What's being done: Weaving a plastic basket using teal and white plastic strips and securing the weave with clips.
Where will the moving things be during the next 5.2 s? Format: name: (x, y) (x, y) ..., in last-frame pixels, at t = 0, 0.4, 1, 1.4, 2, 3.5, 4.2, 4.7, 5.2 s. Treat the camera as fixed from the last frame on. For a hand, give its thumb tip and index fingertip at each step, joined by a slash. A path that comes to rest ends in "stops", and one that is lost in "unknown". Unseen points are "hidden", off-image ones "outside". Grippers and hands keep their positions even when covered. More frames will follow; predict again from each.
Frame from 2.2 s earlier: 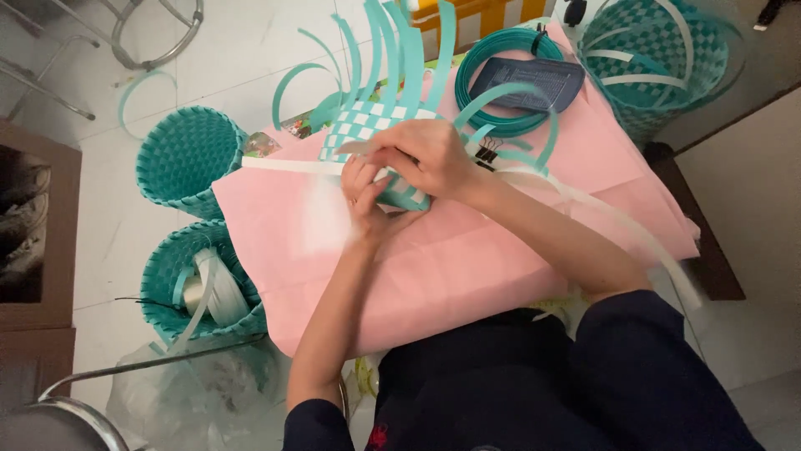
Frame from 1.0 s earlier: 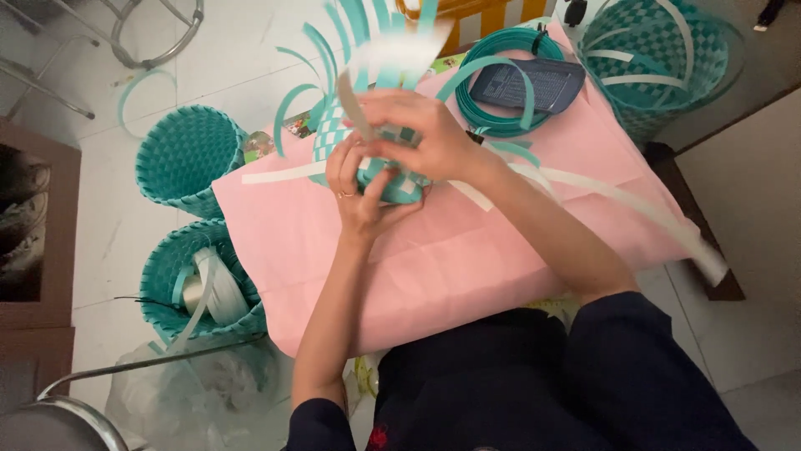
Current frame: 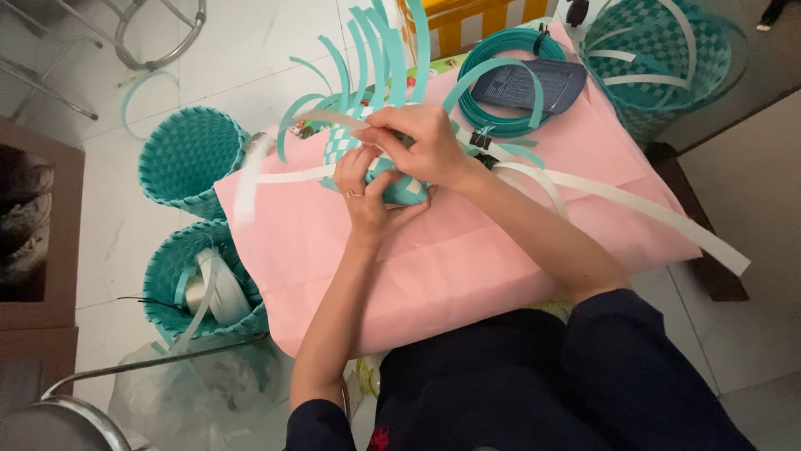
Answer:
partly woven teal and white basket: (378, 150) (373, 146) (381, 150) (379, 148) (397, 161) (418, 170) (420, 173) (421, 172) (414, 179)
left hand: (435, 203)/(395, 170) (428, 191)/(387, 162) (434, 200)/(393, 167) (436, 199)/(381, 161) (425, 198)/(394, 152) (454, 206)/(399, 158) (404, 206)/(374, 181) (364, 185)/(371, 204) (214, 190)/(251, 167)
right hand: (365, 126)/(371, 132) (364, 137)/(360, 125) (372, 125)/(373, 126) (392, 116)/(371, 121) (485, 157)/(472, 150) (447, 199)/(462, 204) (434, 203)/(447, 210) (482, 173)/(485, 133) (454, 152)/(454, 144)

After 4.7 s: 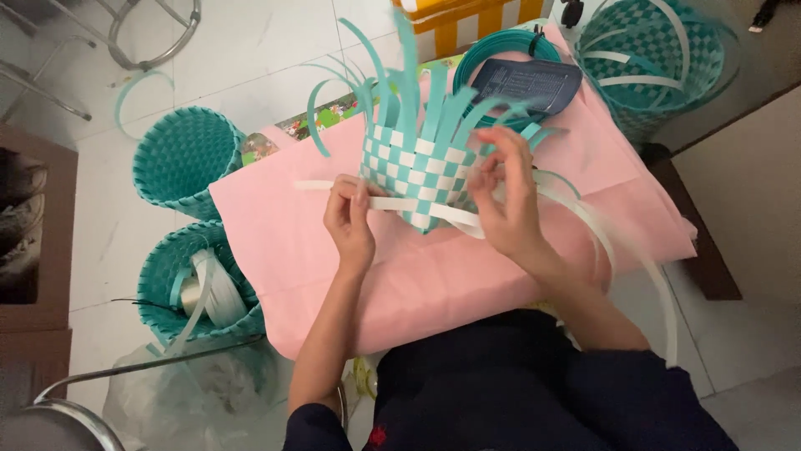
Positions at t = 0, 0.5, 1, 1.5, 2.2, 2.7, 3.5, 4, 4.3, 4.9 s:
partly woven teal and white basket: (419, 173) (412, 180) (404, 184) (398, 185) (392, 181) (341, 141) (351, 152) (348, 158) (360, 161) (360, 162)
left hand: (362, 186)/(369, 206) (211, 191)/(248, 169) (328, 177)/(358, 157) (363, 197)/(364, 171) (333, 188)/(349, 174) (254, 130)/(274, 123) (285, 182)/(300, 173) (290, 184)/(307, 175) (297, 185)/(316, 178) (303, 192)/(306, 173)
right hand: (480, 174)/(483, 135) (452, 153)/(452, 145) (421, 151)/(420, 147) (414, 147)/(414, 147) (413, 157)/(413, 144) (430, 184)/(448, 148) (390, 149)/(378, 137) (389, 164)/(429, 102) (398, 162)/(447, 94) (413, 152)/(462, 110)

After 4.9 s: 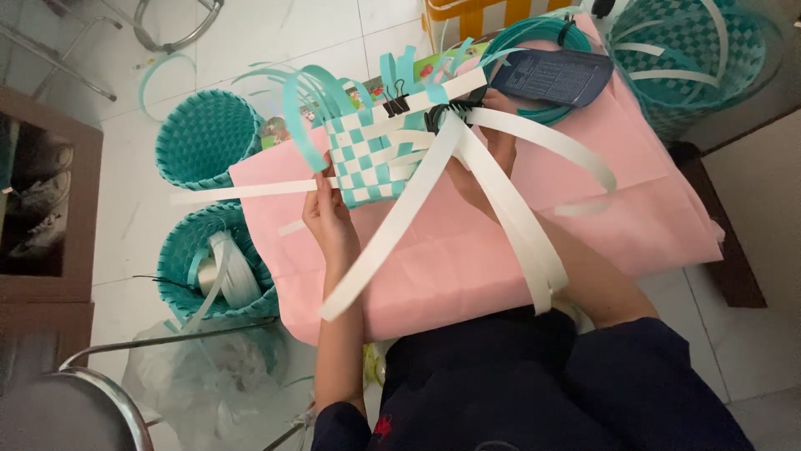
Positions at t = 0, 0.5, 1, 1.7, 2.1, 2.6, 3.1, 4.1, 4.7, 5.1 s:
partly woven teal and white basket: (382, 150) (383, 150) (358, 143) (315, 151) (317, 153) (316, 155) (322, 159) (329, 153) (332, 156) (339, 156)
left hand: (322, 180)/(326, 160) (324, 182)/(326, 161) (335, 181)/(231, 231) (308, 142)/(290, 144) (304, 148)/(305, 159) (317, 151)/(302, 147) (278, 169)/(300, 150) (307, 168)/(305, 148) (308, 162)/(310, 171) (313, 164)/(312, 177)
right hand: (436, 142)/(490, 100) (435, 140)/(488, 97) (405, 116)/(439, 78) (310, 110)/(303, 102) (316, 110)/(312, 103) (306, 130)/(290, 96) (319, 116)/(304, 100) (337, 95)/(328, 80) (318, 105)/(309, 90) (325, 104)/(317, 97)

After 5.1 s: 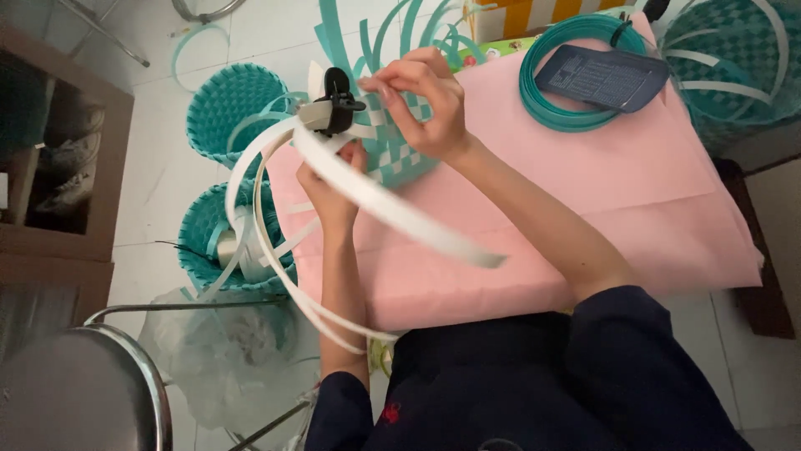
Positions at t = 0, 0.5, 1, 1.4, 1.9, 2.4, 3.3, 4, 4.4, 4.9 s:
partly woven teal and white basket: (386, 138) (381, 143) (380, 140) (386, 146) (383, 140) (394, 126) (431, 75) (424, 92) (425, 92) (434, 99)
left hand: (356, 145)/(353, 157) (368, 162)/(374, 158) (399, 179)/(371, 189) (403, 182)/(377, 182) (404, 176)/(381, 158) (421, 178)/(391, 130) (423, 127)/(385, 98) (395, 122)/(389, 149) (398, 120)/(392, 146) (414, 135)/(407, 159)
right hand: (383, 82)/(376, 74) (391, 79)/(386, 69) (388, 86)/(383, 75) (390, 86)/(383, 78) (390, 79)/(388, 73) (424, 61)/(421, 40) (443, 117)/(512, 37) (449, 128)/(466, 71) (456, 116)/(467, 80) (413, 168)/(411, 106)

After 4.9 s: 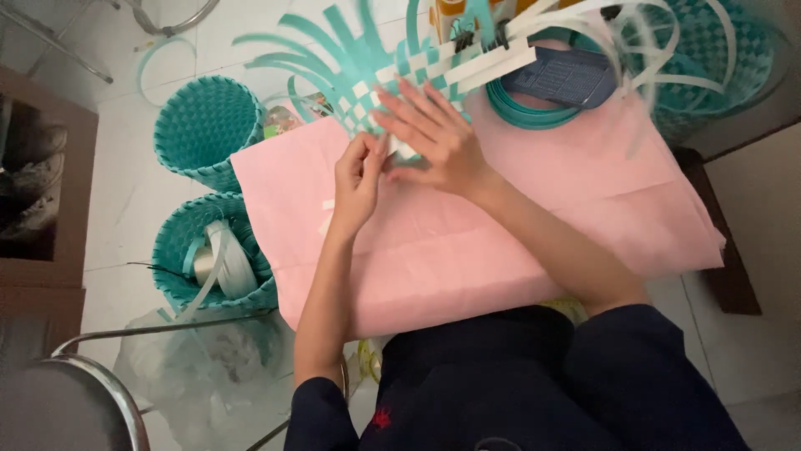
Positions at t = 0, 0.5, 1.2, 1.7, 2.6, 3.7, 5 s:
partly woven teal and white basket: (398, 106) (403, 112) (399, 104) (403, 100) (351, 99) (365, 114) (356, 112)
left hand: (380, 143)/(376, 167) (380, 130)/(375, 159) (380, 130)/(383, 142) (377, 202)/(326, 199) (279, 94)/(259, 57) (348, 121)/(310, 91) (331, 126)/(294, 94)
right hand: (382, 176)/(375, 115) (397, 130)/(395, 98) (431, 102)/(408, 85) (396, 86)/(411, 99) (435, 121)/(437, 120) (460, 138)/(469, 148) (444, 139)/(450, 157)

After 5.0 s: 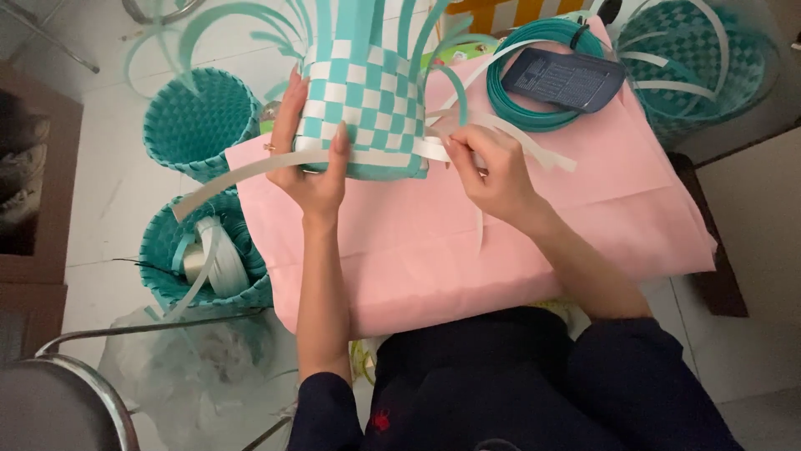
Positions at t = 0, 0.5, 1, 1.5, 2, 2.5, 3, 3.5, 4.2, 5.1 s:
partly woven teal and white basket: (363, 110) (363, 111) (361, 115) (374, 123) (392, 157) (369, 142) (379, 151) (370, 165) (371, 156) (377, 162)
left hand: (339, 124)/(301, 89) (336, 123)/(299, 91) (334, 127)/(297, 93) (354, 147)/(324, 99) (354, 147)/(338, 97) (264, 125)/(262, 69) (280, 121)/(298, 152) (268, 121)/(283, 100) (288, 111)/(314, 107) (286, 133)/(303, 159)
right hand: (451, 140)/(456, 158) (456, 134)/(462, 154) (438, 151)/(448, 159) (376, 181)/(355, 156) (262, 135)/(274, 69) (302, 134)/(296, 118) (311, 153)/(307, 128) (293, 131)/(304, 126) (306, 128)/(312, 119) (298, 138)/(309, 117)

